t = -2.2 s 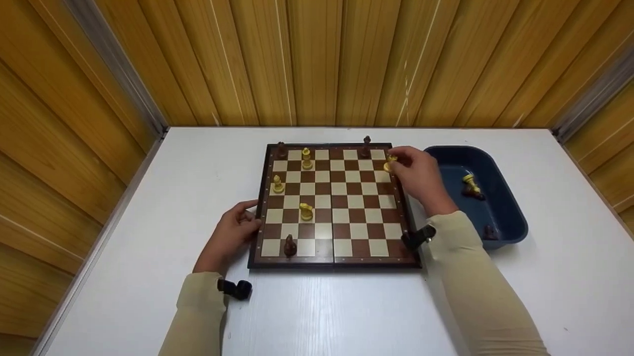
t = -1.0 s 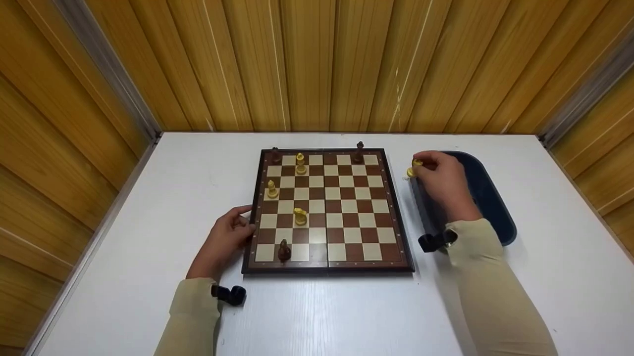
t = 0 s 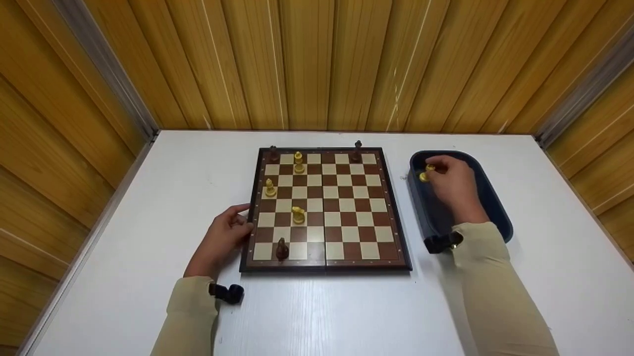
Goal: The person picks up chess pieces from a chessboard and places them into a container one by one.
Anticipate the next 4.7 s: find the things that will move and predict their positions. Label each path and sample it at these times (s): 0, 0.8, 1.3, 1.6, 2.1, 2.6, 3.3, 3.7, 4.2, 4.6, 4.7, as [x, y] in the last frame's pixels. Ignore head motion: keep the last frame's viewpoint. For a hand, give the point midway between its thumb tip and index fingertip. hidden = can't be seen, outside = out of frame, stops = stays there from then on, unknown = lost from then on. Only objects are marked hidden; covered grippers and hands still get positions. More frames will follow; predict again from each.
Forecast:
yellow chess rook: [426, 174] hidden hidden hidden hidden [453, 200] stops
right hand: [434, 169] [435, 171] [431, 168] [426, 166] [416, 160] [401, 156] [387, 154] [381, 153] [374, 151] [369, 151] [369, 150]

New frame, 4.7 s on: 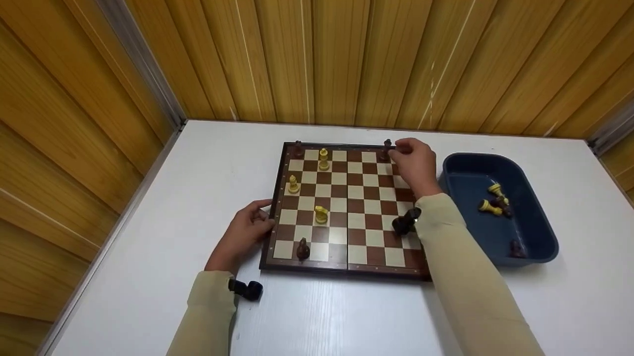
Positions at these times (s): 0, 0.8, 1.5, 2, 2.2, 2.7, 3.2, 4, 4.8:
tall dark brown chess king: [385, 151] [385, 151] [385, 152] [386, 152] [385, 152] [389, 153] [395, 154] [414, 160] [437, 166]
right hand: [398, 149] [392, 145] [392, 146] [393, 147] [393, 145] [396, 146] [400, 147] [421, 152] [444, 157]

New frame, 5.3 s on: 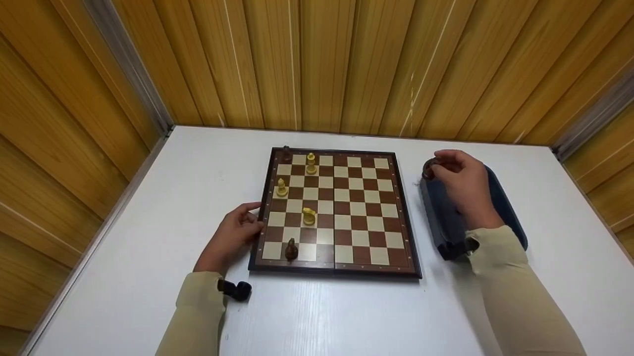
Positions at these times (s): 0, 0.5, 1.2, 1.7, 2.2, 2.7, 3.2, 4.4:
tall dark brown chess king: [431, 170] [441, 175] [445, 208] stops
right hand: [438, 163] [449, 167] [455, 174] [452, 174] [439, 174] [423, 176] [409, 179] [377, 187]

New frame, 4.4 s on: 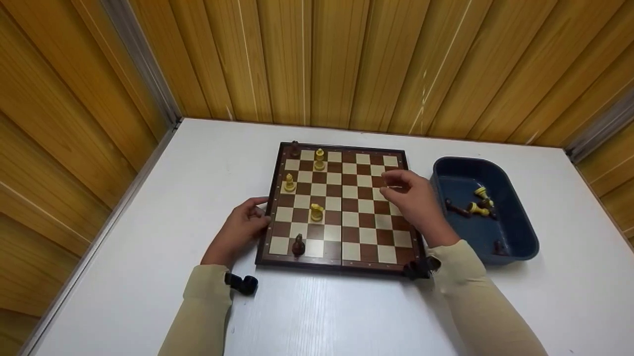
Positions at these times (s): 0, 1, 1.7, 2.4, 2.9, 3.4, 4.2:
right hand: [387, 185] [362, 194] [344, 201] [331, 206] [321, 210] [318, 212] [320, 207]

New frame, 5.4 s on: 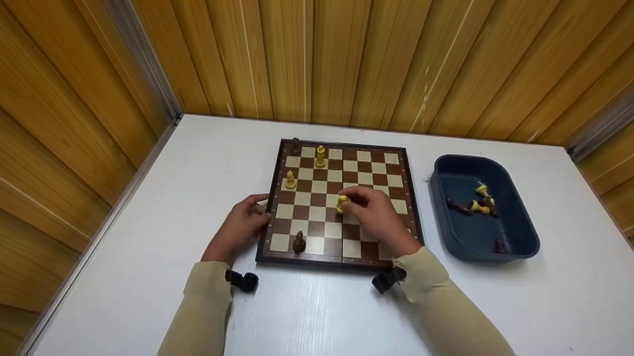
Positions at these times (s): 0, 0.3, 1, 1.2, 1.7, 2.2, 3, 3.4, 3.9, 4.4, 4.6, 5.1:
yellow chess knight: [342, 204] [352, 200] [371, 198] [377, 196] [391, 194] [408, 191] [434, 190] [446, 189] [458, 194] [461, 198] [461, 198] [452, 201]
right hand: [346, 202] [356, 198] [376, 195] [381, 194] [397, 192] [414, 188] [439, 186] [452, 186] [465, 188] [467, 193] stops

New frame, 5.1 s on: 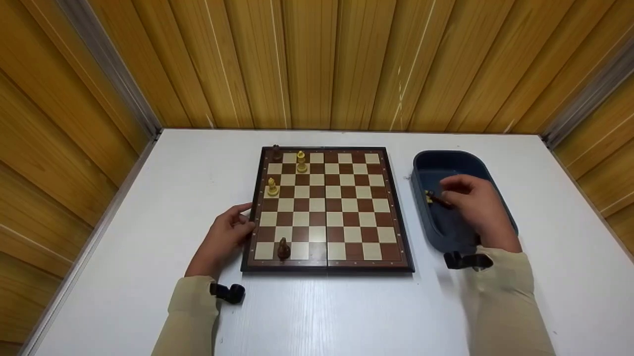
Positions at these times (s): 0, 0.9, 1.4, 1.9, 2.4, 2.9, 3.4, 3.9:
right hand: [448, 191] [436, 192] [421, 194] [411, 196] [398, 201] [380, 208] [363, 215] [342, 221]

